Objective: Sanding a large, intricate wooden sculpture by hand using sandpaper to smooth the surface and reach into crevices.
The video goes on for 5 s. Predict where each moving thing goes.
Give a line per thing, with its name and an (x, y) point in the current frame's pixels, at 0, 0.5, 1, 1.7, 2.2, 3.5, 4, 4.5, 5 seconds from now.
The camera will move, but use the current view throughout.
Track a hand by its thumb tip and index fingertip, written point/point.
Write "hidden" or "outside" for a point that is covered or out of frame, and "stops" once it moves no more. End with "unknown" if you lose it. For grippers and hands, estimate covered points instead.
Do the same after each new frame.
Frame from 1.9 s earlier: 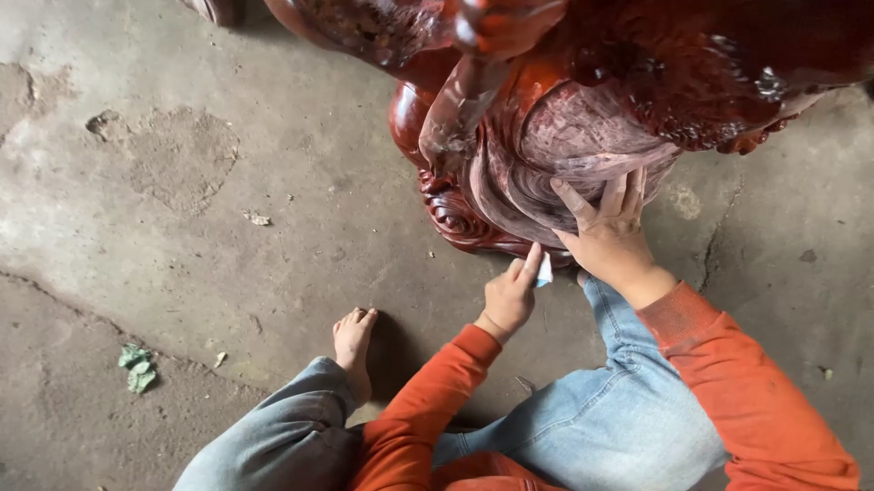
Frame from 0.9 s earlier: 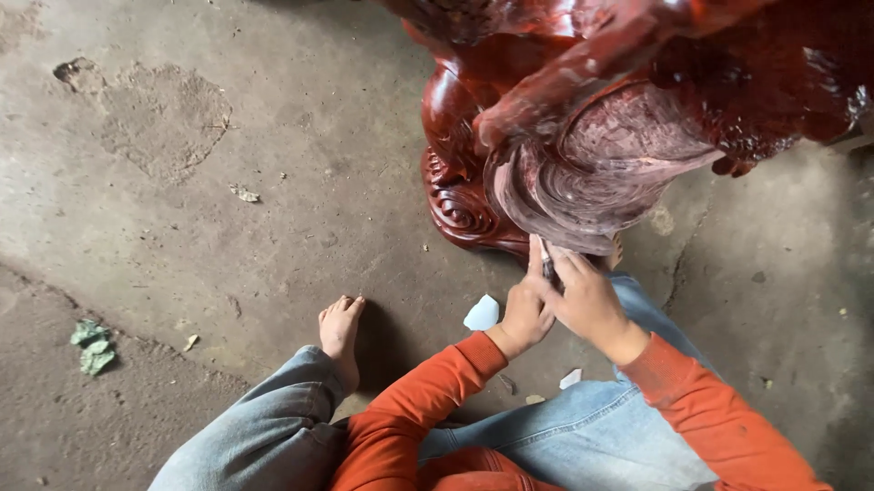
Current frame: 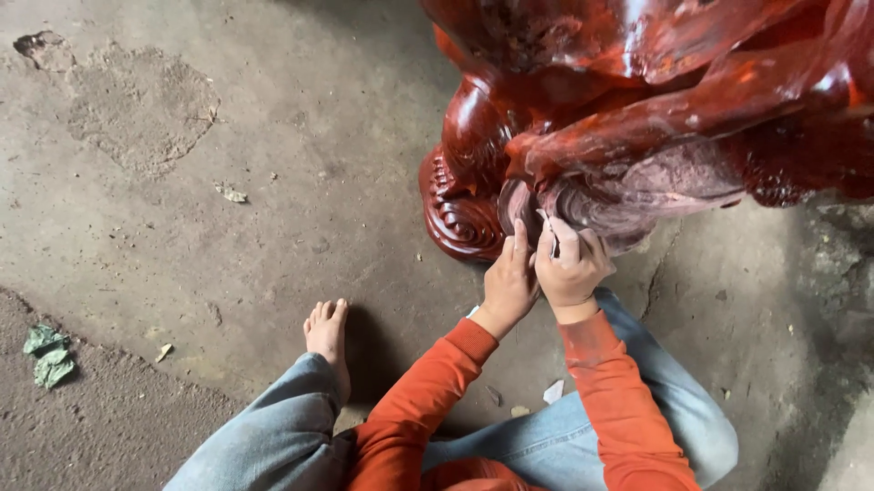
folded light blue sandpaper: (549, 226) (553, 235) (553, 235) (571, 252) (581, 265) (535, 237) (522, 232) (530, 240) (538, 248)
left hand: (538, 260)/(518, 219) (537, 267)/(524, 221) (537, 267)/(523, 219) (536, 261)/(519, 218) (535, 262)/(524, 219) (530, 262)/(523, 223) (525, 269)/(519, 232) (511, 270)/(501, 234) (509, 271)/(498, 229)
right hand: (548, 220)/(555, 219) (556, 221)/(554, 235) (551, 213)/(552, 230) (555, 227)/(566, 241) (576, 239)/(582, 256) (544, 236)/(543, 226) (532, 239)/(526, 216) (520, 241)/(516, 213) (547, 244)/(543, 224)

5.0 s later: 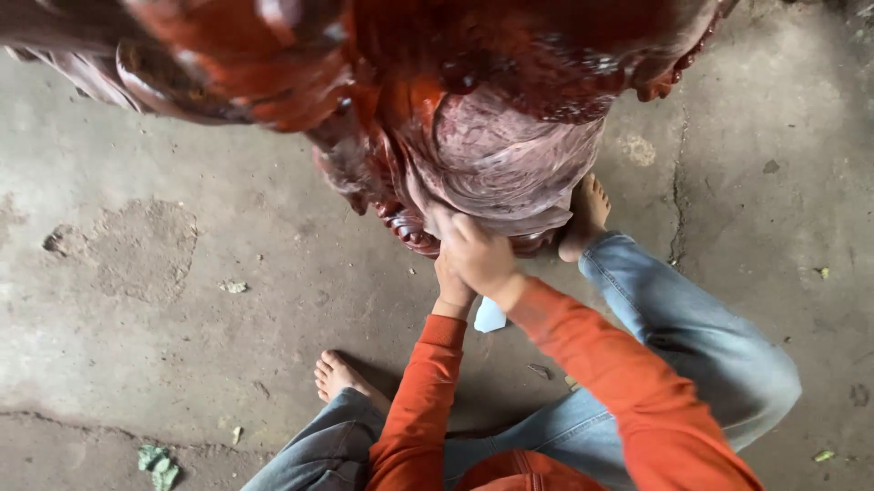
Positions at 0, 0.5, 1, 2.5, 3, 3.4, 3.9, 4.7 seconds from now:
folded light blue sandpaper: (464, 227) (474, 231) (451, 234) hidden (428, 226) (475, 232) (476, 239) (462, 243)
left hand: (480, 246)/(439, 218) (473, 244)/(432, 217) (476, 247)/(423, 220) (470, 240)/(434, 215) (475, 247)/(427, 215) (472, 242)/(419, 215) (476, 249)/(424, 221) (476, 252)/(423, 225)
right hand: (456, 226)/(449, 206) (487, 232)/(481, 215) (470, 243)/(460, 218) (470, 245)/(454, 221) (451, 237)/(429, 210) (492, 236)/(474, 215) (493, 245)/(476, 218) (481, 248)/(452, 222)

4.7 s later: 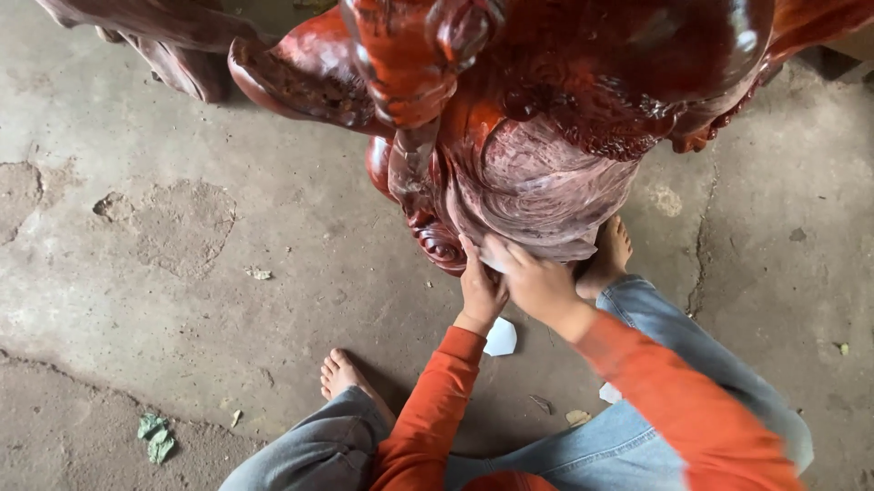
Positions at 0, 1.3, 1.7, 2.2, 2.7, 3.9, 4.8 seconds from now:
folded light blue sandpaper: (492, 256) hidden (602, 247) (583, 225) hidden hidden (542, 231)
left hand: (504, 269)/(456, 235) (562, 290)/(544, 252) (535, 281)/(553, 253) (417, 319)/(426, 270) (360, 333)/(366, 275) (358, 326)/(362, 270) (360, 331)/(370, 275)
right hand: (509, 264)/(485, 234) (556, 304)/(547, 295) (580, 233)/(580, 240) (566, 217)/(570, 226) (527, 214)/(543, 218) (526, 230)/(537, 228) (529, 220)/(538, 236)

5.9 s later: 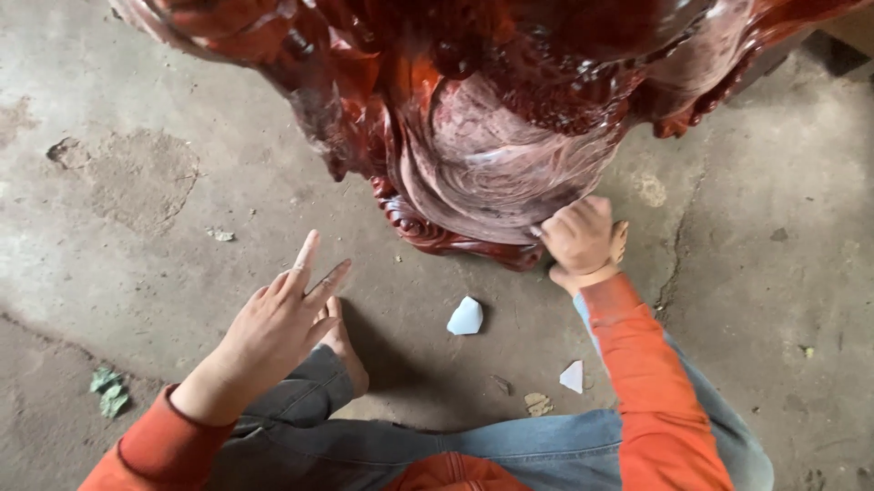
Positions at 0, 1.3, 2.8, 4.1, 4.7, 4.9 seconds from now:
folded light blue sandpaper: (538, 230) (562, 234) (519, 261) (561, 232) (577, 238) (524, 259)
left hand: (332, 317)/(346, 263) (344, 317)/(359, 254) (347, 331)/(366, 269) (339, 335)/(362, 275) (327, 334)/(341, 272) (333, 329)/(348, 270)
right hand: (534, 218)/(552, 229) (557, 224)/(563, 224) (508, 245)/(517, 238) (546, 223)/(551, 227) (574, 222)/(579, 228) (523, 248)/(534, 247)

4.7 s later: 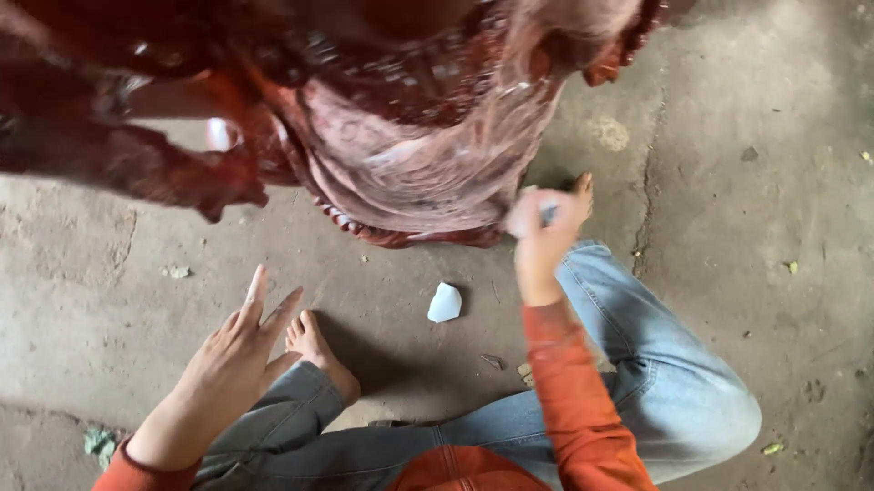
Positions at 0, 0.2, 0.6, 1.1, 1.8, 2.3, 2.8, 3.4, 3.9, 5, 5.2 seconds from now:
folded light blue sandpaper: (537, 214) (489, 243) (477, 246) (506, 243) (442, 252) (482, 223) (460, 223) hidden hidden (486, 197) (513, 180)
right hand: (532, 198)/(538, 204) (486, 232)/(497, 229) (479, 232)/(488, 236) (512, 227)/(516, 230) (434, 235)/(433, 239) (478, 206)/(486, 204) (454, 214)/(451, 207) (453, 212)/(471, 217) (421, 211)/(444, 222) (466, 192)/(474, 198) (499, 169)/(504, 170)

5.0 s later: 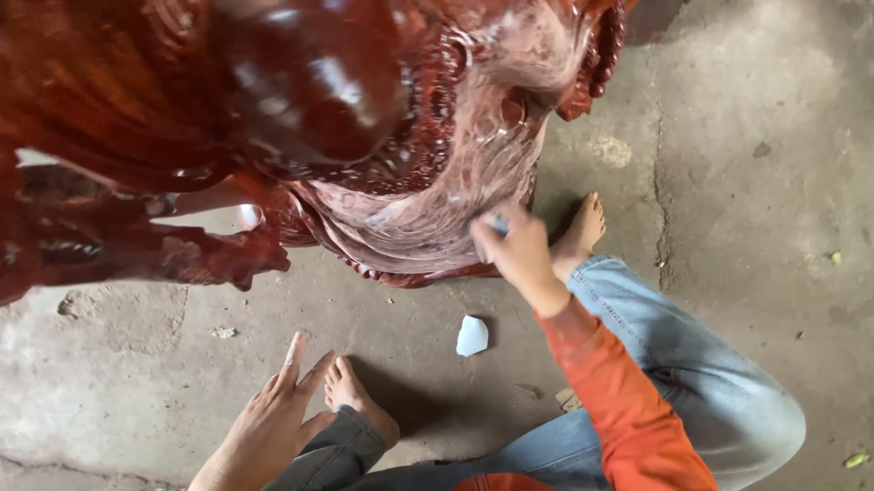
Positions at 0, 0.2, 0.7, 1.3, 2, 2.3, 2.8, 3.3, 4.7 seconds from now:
folded light blue sandpaper: (496, 225) (521, 204) (503, 238) (536, 221) (515, 239) (488, 255) hidden hidden hidden
left hand: (329, 416)/(327, 354) (328, 416)/(324, 353) (322, 407)/(322, 348) (321, 413)/(319, 354) (333, 411)/(330, 354) (333, 409)/(331, 349) (335, 407)/(331, 346) (329, 407)/(325, 345) (350, 405)/(356, 341)
right hand: (475, 224)/(485, 228) (506, 194)/(510, 195) (480, 239)/(489, 243) (527, 207)/(525, 212) (510, 225)/(512, 231) (481, 248)/(486, 242) (458, 254)/(468, 262) (463, 241)/(482, 259) (436, 238)/(422, 238)

